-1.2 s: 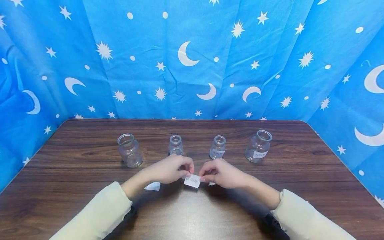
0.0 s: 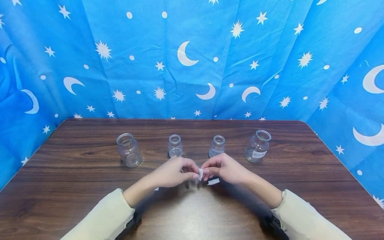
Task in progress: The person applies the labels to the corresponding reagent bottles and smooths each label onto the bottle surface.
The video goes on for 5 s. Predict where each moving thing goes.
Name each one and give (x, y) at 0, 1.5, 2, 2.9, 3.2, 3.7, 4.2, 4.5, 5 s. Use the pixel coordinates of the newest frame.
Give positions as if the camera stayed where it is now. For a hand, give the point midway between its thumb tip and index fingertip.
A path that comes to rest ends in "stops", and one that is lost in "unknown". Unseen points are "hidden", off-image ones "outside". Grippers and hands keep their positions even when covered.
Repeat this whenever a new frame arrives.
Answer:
white handwritten label: (200, 173) (176, 169) (184, 170) (192, 167) (194, 167) (193, 165) stops
left hand: (201, 176) (176, 168) (184, 168) (192, 166) (196, 166) (192, 165) stops
right hand: (204, 172) (211, 170) (206, 172) (199, 171) (199, 171) (202, 169) (200, 167) stops

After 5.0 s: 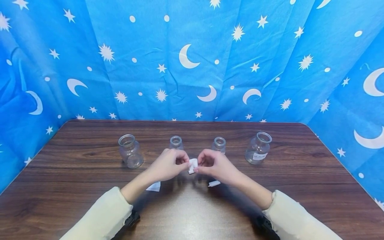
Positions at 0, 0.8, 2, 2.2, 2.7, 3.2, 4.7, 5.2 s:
white handwritten label: (193, 164) (185, 160) (177, 156) stops
left hand: (192, 165) (182, 162) (174, 157) (174, 156) (174, 157) (176, 151) (178, 152) (178, 154)
right hand: (199, 167) (192, 161) (185, 156) (185, 155) (186, 155) (184, 152) stops

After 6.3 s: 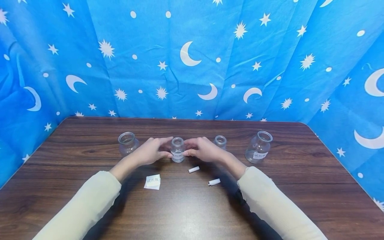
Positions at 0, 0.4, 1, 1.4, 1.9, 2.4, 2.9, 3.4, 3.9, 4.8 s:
white handwritten label: (153, 180) (153, 180) (153, 184) (156, 183) (160, 180) (164, 173) (165, 173) (169, 176) (168, 176) (161, 171)
white label backing paper: (152, 187) (152, 187) (151, 190) (156, 189) (160, 186) (163, 180) (165, 178) (169, 180) (168, 180) (169, 174)
left hand: (175, 147) (159, 172) (152, 181) (154, 180) (158, 176) (162, 169) (166, 169) (171, 171) (170, 172) (158, 172)
right hand: (185, 149) (188, 162) (170, 180) (165, 183) (171, 179) (175, 173) (176, 173) (174, 173) (173, 175) (178, 172)

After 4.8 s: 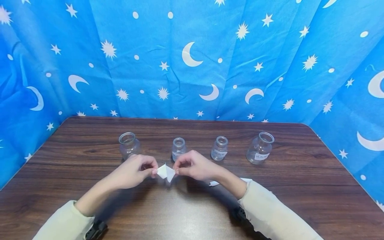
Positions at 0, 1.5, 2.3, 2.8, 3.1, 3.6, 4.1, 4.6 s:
white handwritten label: (162, 171) (153, 167) (166, 167) (169, 166) (167, 164) (162, 161) (149, 161) (137, 162)
white label backing paper: (170, 174) (165, 186) stops
left hand: (159, 172) (152, 167) (167, 168) (167, 166) (164, 164) (158, 163) (146, 162) (133, 166)
right hand: (179, 173) (172, 172) (171, 170) (175, 168) (174, 166) (169, 164) (158, 161) (146, 161)

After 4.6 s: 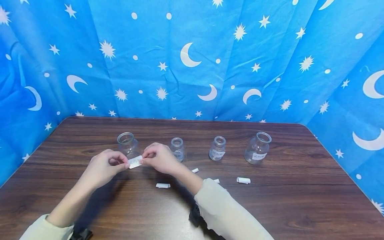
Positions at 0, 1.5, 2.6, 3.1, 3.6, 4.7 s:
large clear glass bottle: (128, 147) (134, 149) (135, 150) stops
left hand: (132, 165) (131, 160) (133, 154) stops
right hand: (144, 160) (146, 156) (143, 152) (143, 152) (143, 153) (146, 155)

